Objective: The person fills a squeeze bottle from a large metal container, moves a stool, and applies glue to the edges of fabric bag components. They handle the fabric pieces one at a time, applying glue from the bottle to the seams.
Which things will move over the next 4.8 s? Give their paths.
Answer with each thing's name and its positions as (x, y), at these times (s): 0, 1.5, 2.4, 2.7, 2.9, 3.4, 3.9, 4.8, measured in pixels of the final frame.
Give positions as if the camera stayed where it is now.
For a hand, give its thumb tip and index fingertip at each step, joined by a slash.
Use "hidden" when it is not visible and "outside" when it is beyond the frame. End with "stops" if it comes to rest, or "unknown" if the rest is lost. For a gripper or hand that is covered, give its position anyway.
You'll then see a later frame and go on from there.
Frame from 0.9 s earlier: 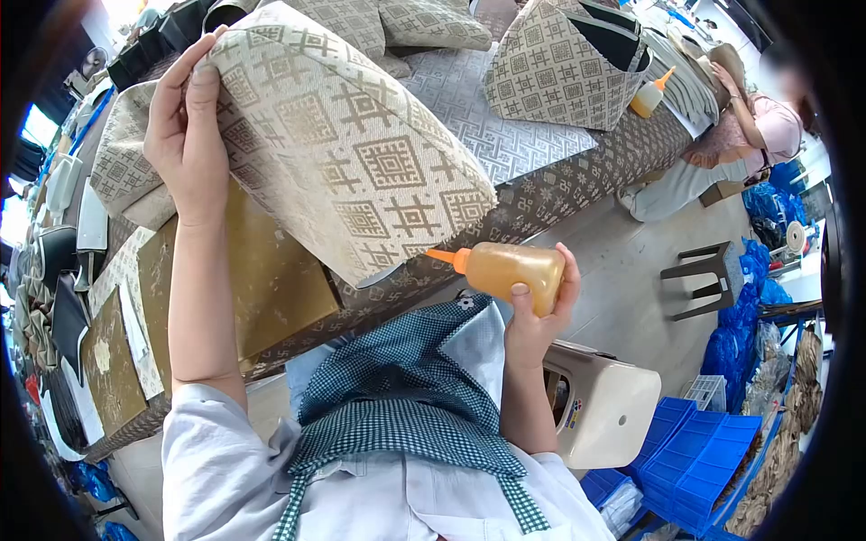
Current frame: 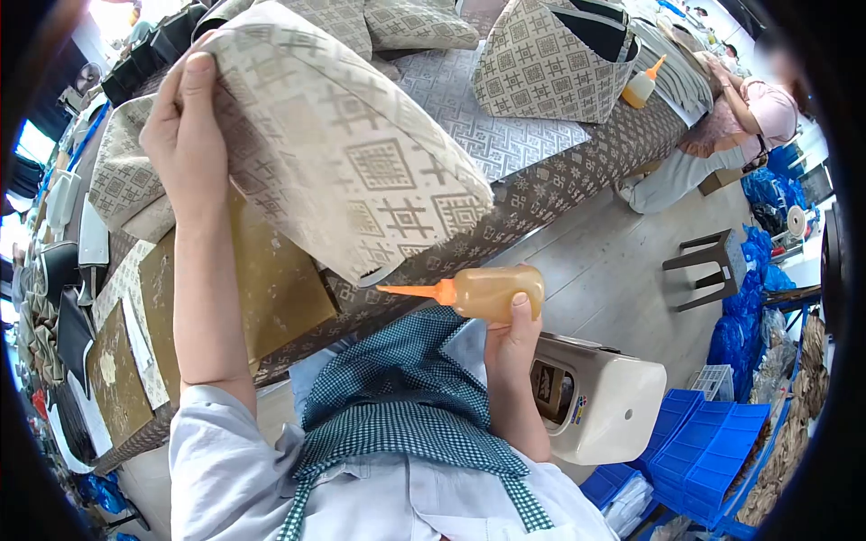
glue squeeze bottle with orange nozzle: (490, 293) (483, 219) (443, 242) (431, 257) (422, 273) (427, 285) (464, 297) (510, 232)
beige patterned fabric bag piece: (341, 146) (296, 194) (294, 199) (298, 200) (298, 202) (302, 198) (336, 186) (345, 123)
left hand: (198, 55)/(209, 40) (196, 217)/(211, 203) (196, 216)/(211, 203) (197, 217)/(210, 203) (197, 217)/(210, 204) (195, 199)/(195, 179) (350, 79)/(347, 79) (218, 55)/(232, 33)
right hand: (521, 295)/(523, 266) (497, 215)/(521, 198) (456, 236)/(477, 212) (445, 252)/(465, 224) (438, 267)/(453, 236) (445, 280)/(458, 253) (488, 294)/(491, 267) (518, 235)/(559, 209)

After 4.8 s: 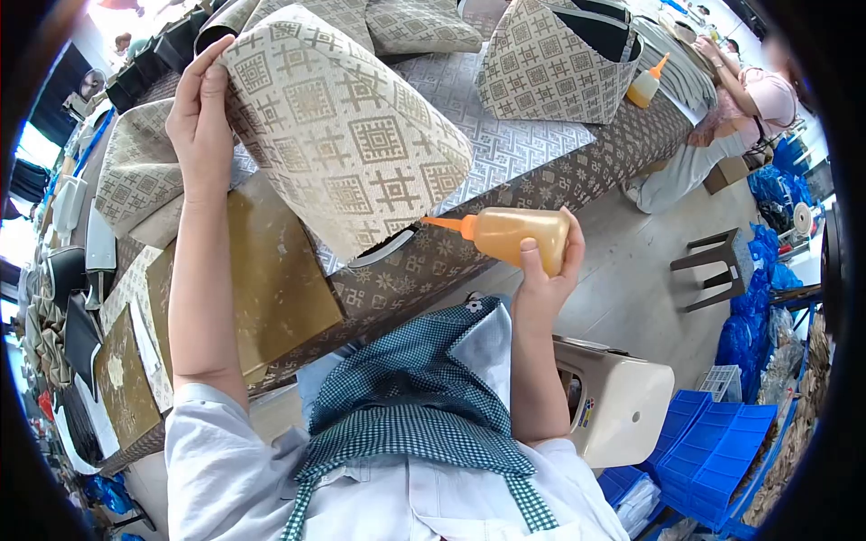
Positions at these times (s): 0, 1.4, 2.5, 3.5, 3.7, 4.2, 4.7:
glue squeeze bottle with orange nozzle: (516, 237) (513, 242) (545, 193) (539, 193) (539, 227) (548, 262) (526, 233)
beige patterned fabric bag piece: (345, 133) (346, 133) (536, 85) (523, 77) stops
beige patterned fabric bag piece: (338, 16) (338, 16) (338, 16) (300, 27) (278, 84) (312, 215) (309, 214)
left hand: (218, 65)/(231, 42) (246, 57)/(240, 35) (430, 124)/(449, 132) (228, 53)/(232, 59) (171, 120)/(188, 125) (183, 220)/(202, 219) (186, 216)/(205, 213)
right hand: (523, 239)/(564, 212) (520, 246)/(561, 218) (575, 193)/(565, 174) (569, 193)/(558, 181) (574, 230)/(561, 212) (568, 271)/(590, 243) (536, 235)/(572, 216)

